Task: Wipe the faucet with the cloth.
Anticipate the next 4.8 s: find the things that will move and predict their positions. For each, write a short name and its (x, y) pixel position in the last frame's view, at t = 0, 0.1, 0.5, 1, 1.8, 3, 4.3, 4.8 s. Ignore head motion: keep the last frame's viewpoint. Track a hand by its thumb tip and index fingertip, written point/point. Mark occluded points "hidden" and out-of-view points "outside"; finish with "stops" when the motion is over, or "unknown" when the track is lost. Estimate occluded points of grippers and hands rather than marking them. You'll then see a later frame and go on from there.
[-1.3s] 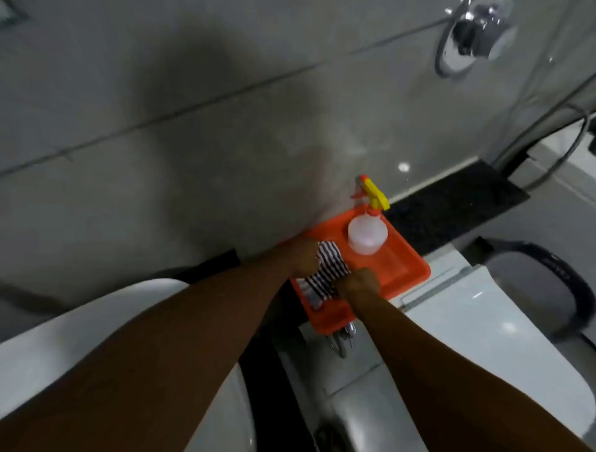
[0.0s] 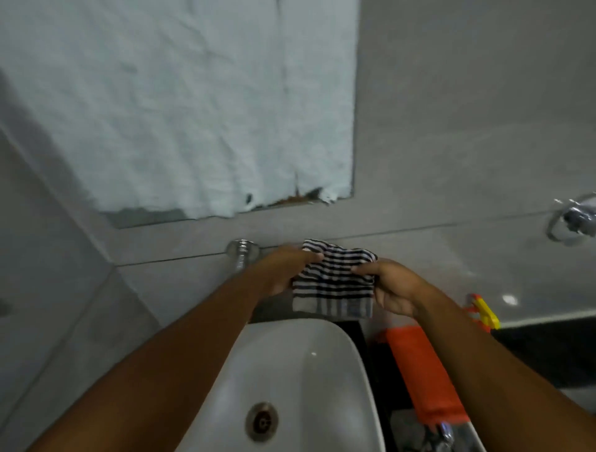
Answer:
black and white striped cloth: (333, 279) (304, 266) (242, 269) (247, 261) (240, 263) (242, 336) (257, 275) (248, 338)
left hand: (325, 259)/(320, 262) (291, 249)/(285, 253) (223, 253)/(206, 258) (243, 245)/(256, 255) (243, 254)/(255, 257) (216, 320)/(252, 309) (254, 258)/(244, 264) (249, 323)/(265, 318)
right hand: (352, 277)/(338, 271) (321, 261)/(308, 257) (251, 254)/(260, 256) (304, 244)/(293, 220) (294, 243)/(289, 216) (291, 244)/(292, 214) stops

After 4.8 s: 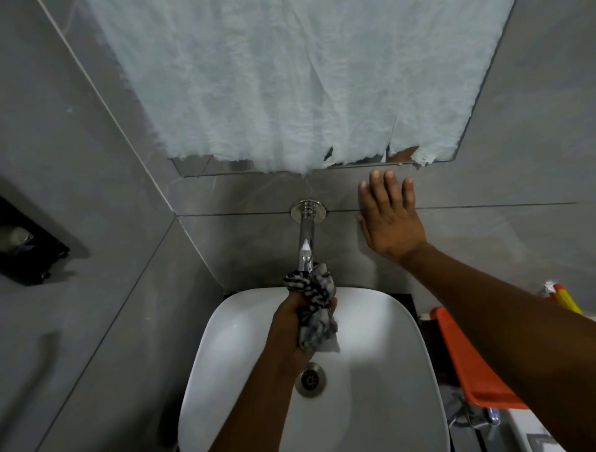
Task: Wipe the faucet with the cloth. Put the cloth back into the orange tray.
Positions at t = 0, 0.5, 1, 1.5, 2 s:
black and white striped cloth: (315, 306) (309, 313) (340, 339) (482, 349) (479, 355)
left hand: (316, 290)/(333, 288) (302, 273)/(326, 277) (325, 332)/(330, 328) (476, 326)/(478, 319) (480, 340)/(478, 336)
right hand: (361, 213)/(369, 178) (315, 267)/(312, 287) (362, 311)/(354, 306) (502, 369)/(495, 360) (482, 367)/(479, 369)

